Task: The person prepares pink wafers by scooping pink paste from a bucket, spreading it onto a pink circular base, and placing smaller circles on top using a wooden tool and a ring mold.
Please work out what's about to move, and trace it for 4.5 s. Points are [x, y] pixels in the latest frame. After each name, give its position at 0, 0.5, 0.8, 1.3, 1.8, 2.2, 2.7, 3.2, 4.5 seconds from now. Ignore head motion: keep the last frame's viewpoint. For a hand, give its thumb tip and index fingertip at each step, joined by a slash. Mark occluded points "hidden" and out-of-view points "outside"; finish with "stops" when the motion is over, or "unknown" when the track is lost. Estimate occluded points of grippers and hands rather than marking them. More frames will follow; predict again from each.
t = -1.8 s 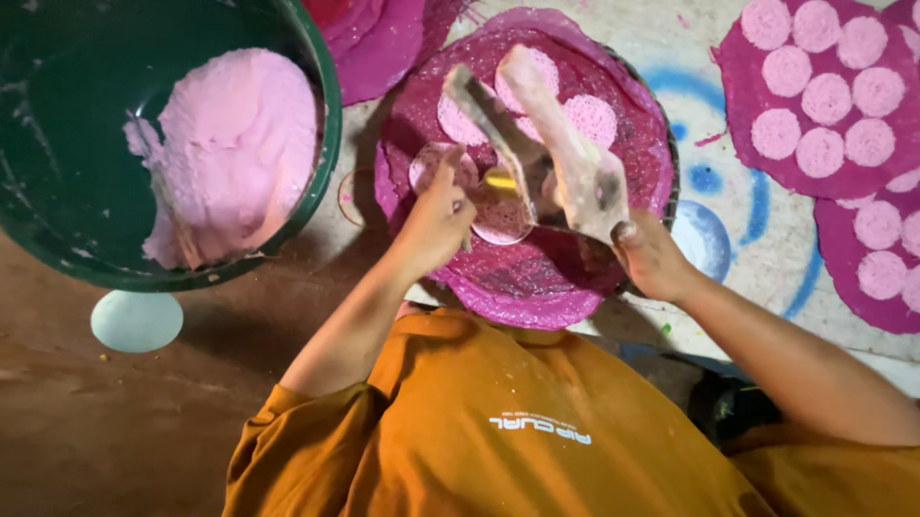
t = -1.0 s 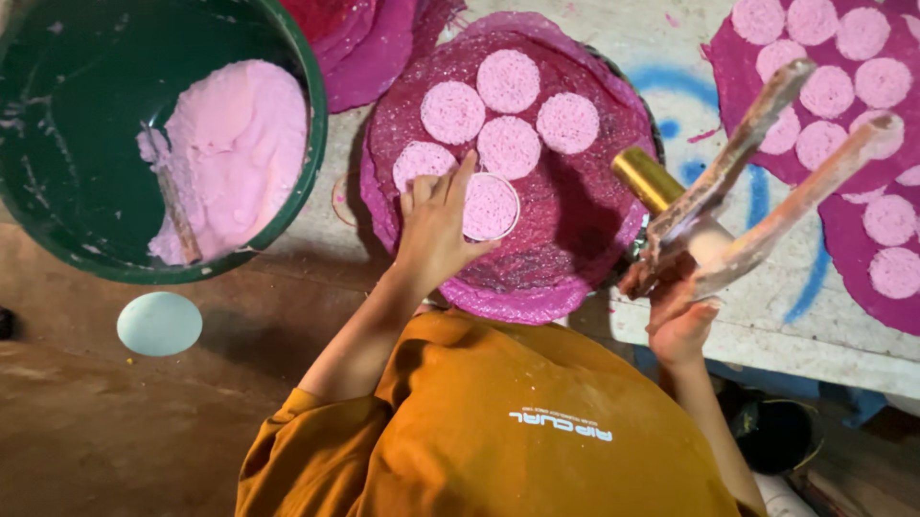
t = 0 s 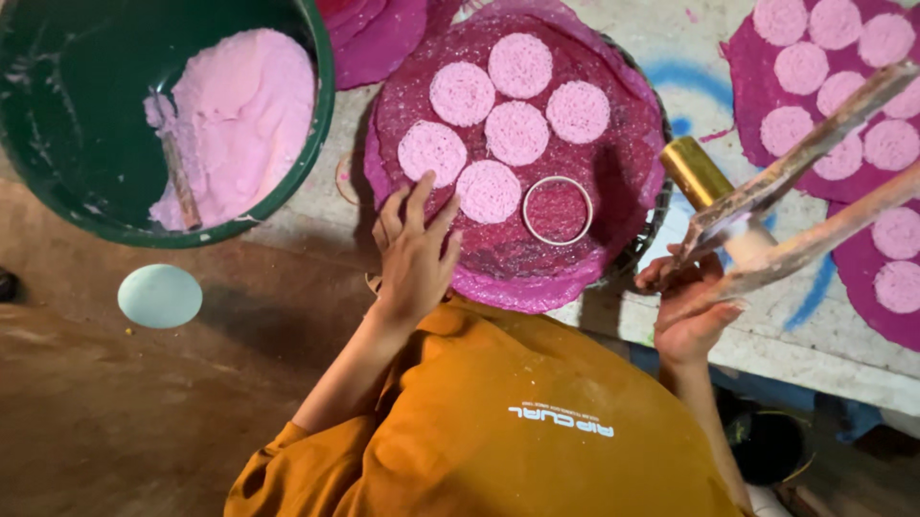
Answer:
wooden dough press with brass nozzle: [740, 237] [723, 246] [718, 240] [725, 250] [704, 244] [527, 199] [484, 168] [489, 142] [532, 143]
white ring mold: [556, 211] [556, 211] [556, 211] [556, 211] [479, 197] [443, 199] stops
dark red mesh sheet with pink wafers: [517, 155] [513, 154] [503, 156] [509, 156] [488, 161] stops
left hand: [457, 237]/[456, 198] [418, 239]/[360, 186] [402, 214]/[366, 174] [442, 177]/[422, 156] [465, 192]/[448, 185] [355, 89]/[426, 75] [324, 101]/[353, 116] [346, 73]/[368, 91] [453, 227]/[422, 149]
right hand: [743, 317]/[689, 246] [729, 326]/[670, 256] [723, 316]/[661, 251] [725, 329]/[679, 256] [711, 319]/[654, 254] [605, 198]/[586, 256] [540, 163]/[583, 231] [538, 149]/[559, 174] [604, 205]/[559, 201]

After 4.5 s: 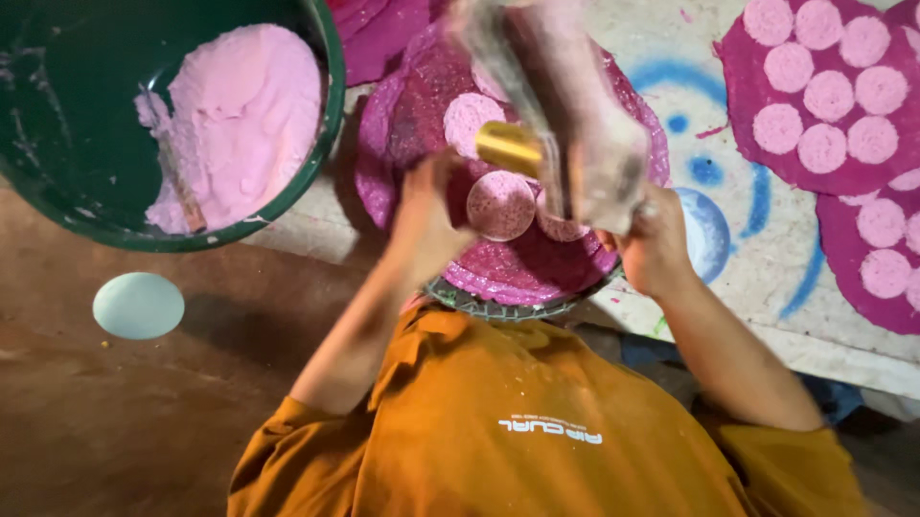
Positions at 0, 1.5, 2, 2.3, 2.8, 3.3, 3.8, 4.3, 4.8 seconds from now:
wooden dough press with brass nozzle: [575, 151] [450, 416] [113, 391] outside outside outside outside outside outside
wooden-handled spatula: [180, 184] [180, 184] [180, 184] [196, 176] [230, 160] [269, 142] [178, 183] [158, 152] [131, 176]
left hand: [477, 233]/[448, 153] [464, 403]/[487, 362] [91, 348]/[109, 337] outside outside outside outside outside outside
right hand: [653, 213]/[594, 208] [525, 449]/[518, 342] [186, 436]/[245, 386] outside [72, 175]/[84, 163] [84, 158]/[96, 156] outside/[7, 172] outside outside

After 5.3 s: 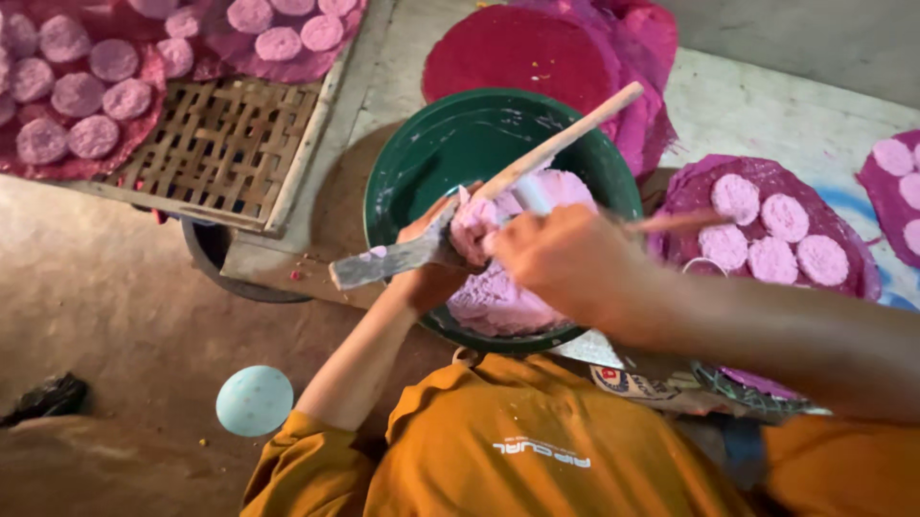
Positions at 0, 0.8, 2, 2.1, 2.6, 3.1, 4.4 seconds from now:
wooden dough press with brass nozzle: [457, 230] [434, 176] [791, 331] [807, 345] [889, 299] outside [832, 274]
wooden-handled spatula: [647, 225] [560, 249] [536, 283] stops
left hand: [471, 234]/[476, 194] [461, 179]/[418, 122] [749, 345]/[748, 312] [754, 359]/[741, 336] [888, 334]/[875, 289] [817, 229]/[840, 205] [710, 199]/[738, 204]
right hand: [526, 250]/[521, 237] [556, 270]/[547, 245] outside outside outside/[890, 294] outside [878, 281]/[867, 327]

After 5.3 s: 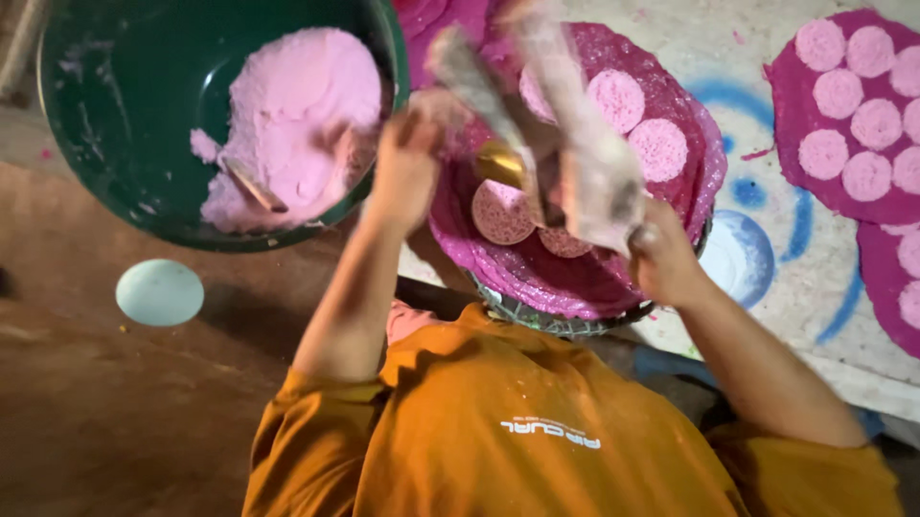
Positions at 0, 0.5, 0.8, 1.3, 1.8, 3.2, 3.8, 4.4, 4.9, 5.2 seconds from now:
wooden dough press with brass nozzle: [563, 161] [752, 238] [846, 302] [770, 311] [743, 292] [743, 292] [743, 292] [743, 292] [743, 292] [772, 277]
white ring mold: [505, 211] [494, 206] [397, 306] [393, 283] hidden hidden hidden hidden hidden hidden
dark red mesh sheet with pink wafers: [582, 165] [582, 165] [582, 165] [582, 165] [582, 165] [568, 181] [776, 183] [872, 59] [811, 35] [811, 35]
left hand: [440, 116]/[456, 89] [527, 246]/[494, 152] [441, 325]/[417, 263] [421, 273]/[412, 247] [448, 204]/[442, 177] [452, 168]/[436, 151] [679, 90]/[668, 86] [728, 7]/outside [424, 220]/[411, 214] [391, 227]/[377, 218]
right hand: [645, 232]/[591, 215] [800, 310]/[717, 264] [852, 351]/[816, 306] [753, 335]/[781, 366] [773, 300]/[801, 297] [669, 204]/[676, 200] [878, 147]/[881, 154] outside [747, 295]/[839, 251] [748, 313]/[827, 299]

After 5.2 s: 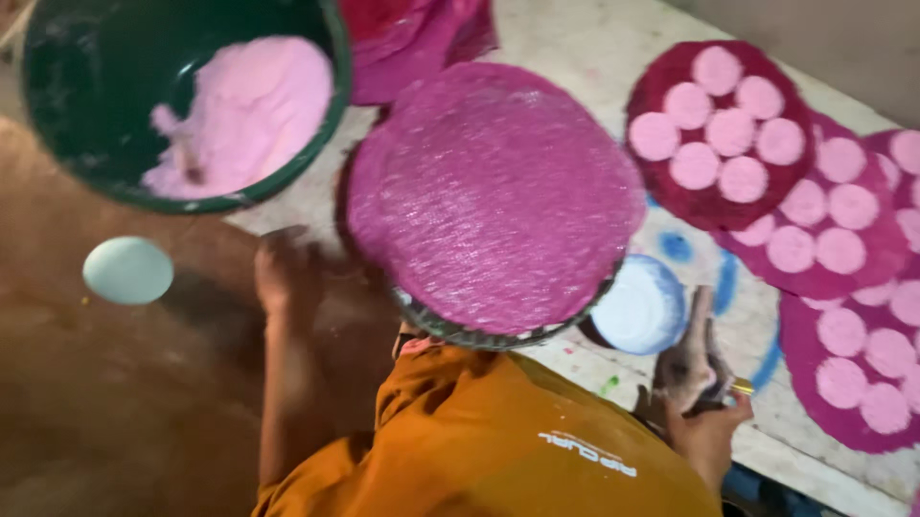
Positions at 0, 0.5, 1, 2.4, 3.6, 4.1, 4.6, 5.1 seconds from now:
wooden dough press with brass nozzle: [697, 366] [815, 377] [561, 223] [479, 203] [543, 167] [679, 257] [713, 282] [720, 286]
white ring mold: hidden [359, 265] [455, 241] [455, 241] [454, 239] [457, 235] [471, 230] [455, 232]
left hand: [312, 249]/[300, 237] [343, 262]/[340, 258] [442, 149]/[488, 139] [323, 124]/[362, 150] [456, 222]/[443, 165] [437, 268]/[457, 228] [493, 241]/[493, 231] [459, 232]/[461, 226]
right hand: [664, 400]/[742, 397] [792, 410]/[766, 405] [627, 291]/[597, 319] [511, 219]/[527, 240] [579, 208]/[574, 247] [686, 323]/[623, 310] [713, 346]/[647, 330] [717, 351]/[652, 332]

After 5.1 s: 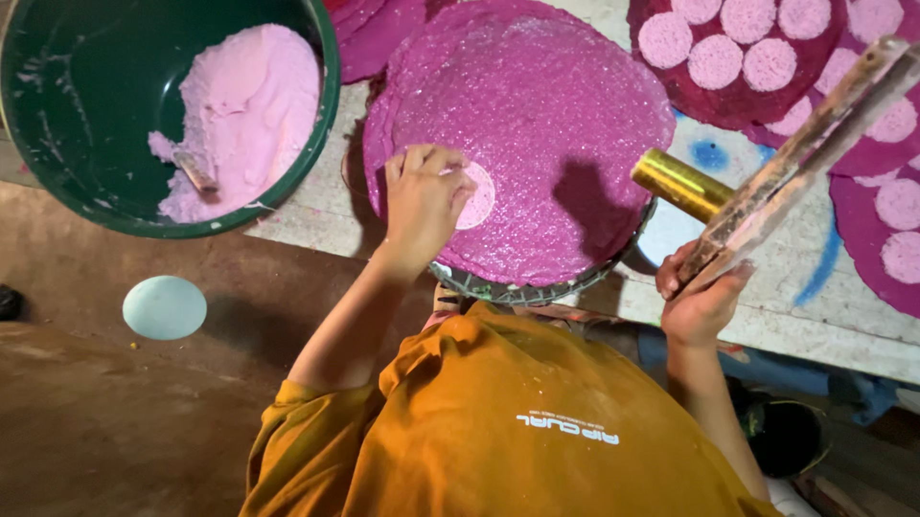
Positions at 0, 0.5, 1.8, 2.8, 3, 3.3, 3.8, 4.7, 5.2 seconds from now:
wooden dough press with brass nozzle: [755, 201] [750, 206] [733, 201] [447, 387] [410, 317] [285, 210] outside outside outside
white ring mold: [463, 195] [460, 199] [481, 133] [445, 161] stops
wooden-handled spatula: [197, 175] [197, 175] [197, 175] [197, 175] [197, 175] [197, 175] [197, 175] [194, 195] [225, 39]
left hand: [467, 194]/[469, 188] [448, 231]/[466, 203] [520, 200]/[491, 63] [375, 432]/[400, 397] [323, 363]/[361, 347] [293, 282]/[297, 258] outside [9, 173]/outside [26, 177]/outside
right hand: [761, 270]/[688, 263] [750, 272]/[681, 265] [714, 274]/[662, 269] [643, 469]/[660, 413] [580, 248]/[571, 240] [296, 270]/[232, 175] [140, 139]/[75, 115] [164, 225]/[162, 193] [124, 87]/[153, 82]

